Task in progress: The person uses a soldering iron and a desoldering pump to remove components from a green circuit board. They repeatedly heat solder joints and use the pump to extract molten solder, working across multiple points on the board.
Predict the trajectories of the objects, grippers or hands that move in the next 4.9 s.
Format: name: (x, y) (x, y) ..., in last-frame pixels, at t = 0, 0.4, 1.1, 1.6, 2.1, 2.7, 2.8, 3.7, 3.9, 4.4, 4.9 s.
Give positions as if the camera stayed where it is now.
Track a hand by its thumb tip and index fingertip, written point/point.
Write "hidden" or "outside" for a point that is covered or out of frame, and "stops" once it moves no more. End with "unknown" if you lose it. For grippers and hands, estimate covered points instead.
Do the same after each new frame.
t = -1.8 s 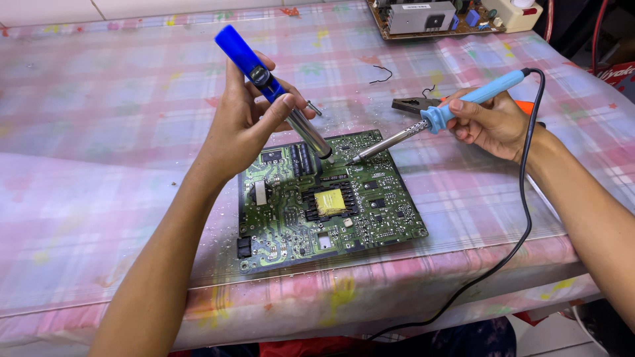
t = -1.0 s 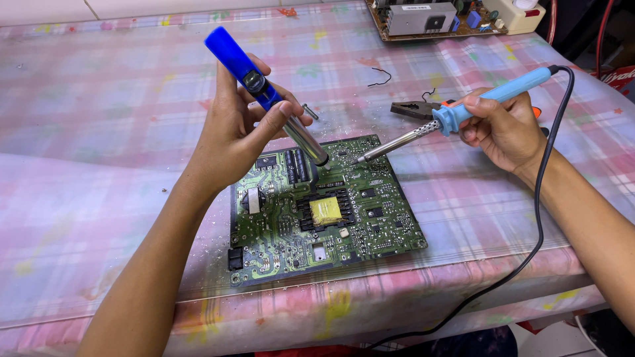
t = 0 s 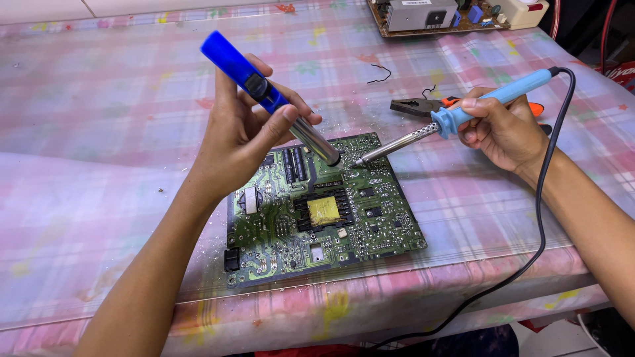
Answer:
left hand: (291, 111)/(270, 81) (297, 116)/(279, 89) stops

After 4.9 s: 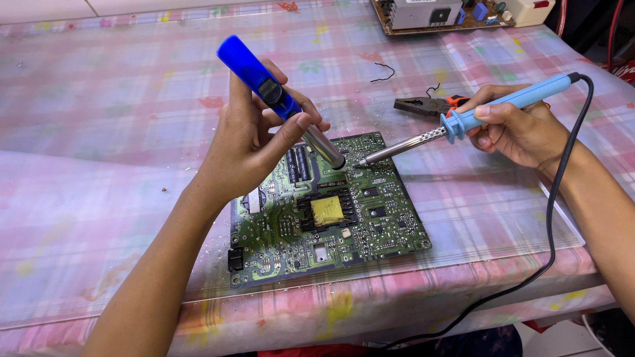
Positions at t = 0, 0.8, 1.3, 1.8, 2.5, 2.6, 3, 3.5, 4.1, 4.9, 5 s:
light blue soldering iron: (459, 124) (463, 127) (463, 126) (467, 133) (472, 130) (470, 129) (463, 126) stops
right hand: (478, 111)/(465, 118) (481, 119)/(464, 117) (485, 112)/(466, 114) (490, 126)/(470, 122) (493, 118)/(473, 115) (493, 118)/(473, 115) (482, 107)/(465, 114) (473, 105)/(476, 118) (472, 104)/(472, 112) (477, 102)/(476, 114) (477, 101)/(478, 116)

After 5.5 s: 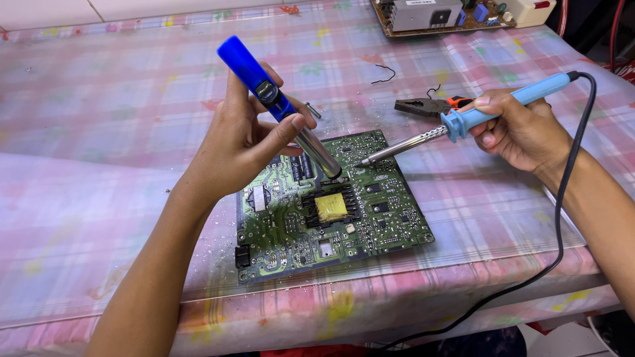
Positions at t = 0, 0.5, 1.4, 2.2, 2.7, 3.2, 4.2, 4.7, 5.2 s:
blue and silver desoldering pump: (282, 108) (281, 109) (279, 103) (286, 104) (289, 107) (287, 106) (196, 103) (195, 113) (275, 99)
light blue soldering iron: (460, 122) (460, 124) (461, 127) (465, 133) (469, 136) (470, 131) stops
left hand: (301, 120)/(277, 90) (299, 121)/(278, 93) (297, 120)/(273, 88) (301, 120)/(281, 88) (302, 122)/(283, 91) (302, 122)/(282, 90) (133, 52)/(206, 117) (178, 109)/(136, 99) (293, 102)/(275, 74)
right hand: (480, 102)/(479, 113) (480, 106)/(472, 119) (481, 108)/(477, 117) (486, 117)/(467, 119) (489, 124)/(470, 124) (491, 122)/(471, 121) (490, 120)/(470, 121) stops

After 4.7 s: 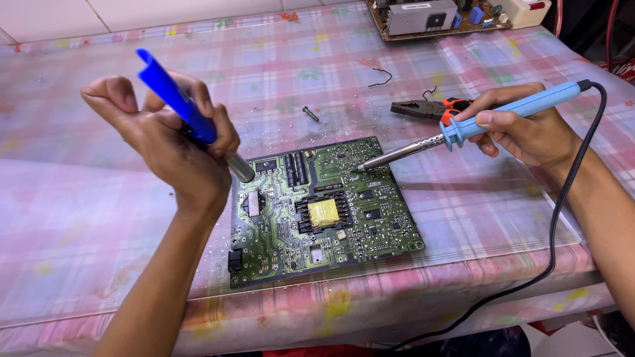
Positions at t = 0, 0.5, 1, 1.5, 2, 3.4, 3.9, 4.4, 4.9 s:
blue and silver desoldering pump: (195, 117) (270, 102) (290, 113) (232, 88) (159, 90) (157, 98) (198, 84) (191, 92) (157, 105)
light blue soldering iron: (459, 131) (462, 130) (466, 129) (466, 116) (463, 124) (460, 130) (451, 128) (419, 137) (370, 147)
left hand: (178, 113)/(139, 105) (287, 105)/(270, 78) (306, 120)/(292, 94) (252, 81)/(234, 59) (103, 78)/(181, 115) (143, 81)/(132, 83) (220, 78)/(209, 48) (201, 73)/(185, 65) (166, 87)/(155, 91)
right hand: (479, 118)/(460, 119) (481, 116)/(462, 117) (485, 114)/(467, 114) (488, 99)/(469, 100) (483, 107)/(463, 110) (481, 113)/(461, 115) (478, 134)/(459, 115) (435, 131)/(419, 122) (383, 138)/(372, 135)

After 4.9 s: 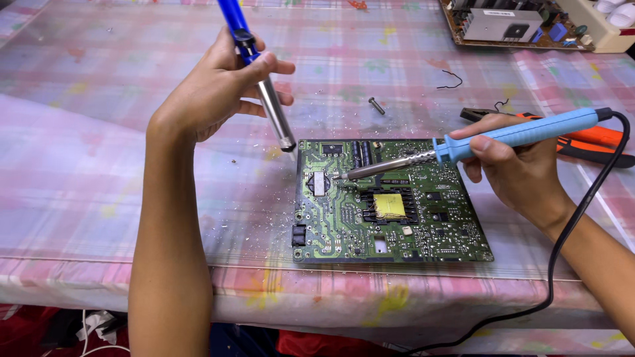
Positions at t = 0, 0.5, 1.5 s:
blue and silver desoldering pump: (258, 71) (287, 76) (293, 82)
left hand: (273, 54)/(258, 57) (301, 64)/(294, 64) (308, 73)/(300, 72)
right hand: (475, 142)/(458, 137) (471, 137)/(456, 136) (463, 130)/(447, 137)

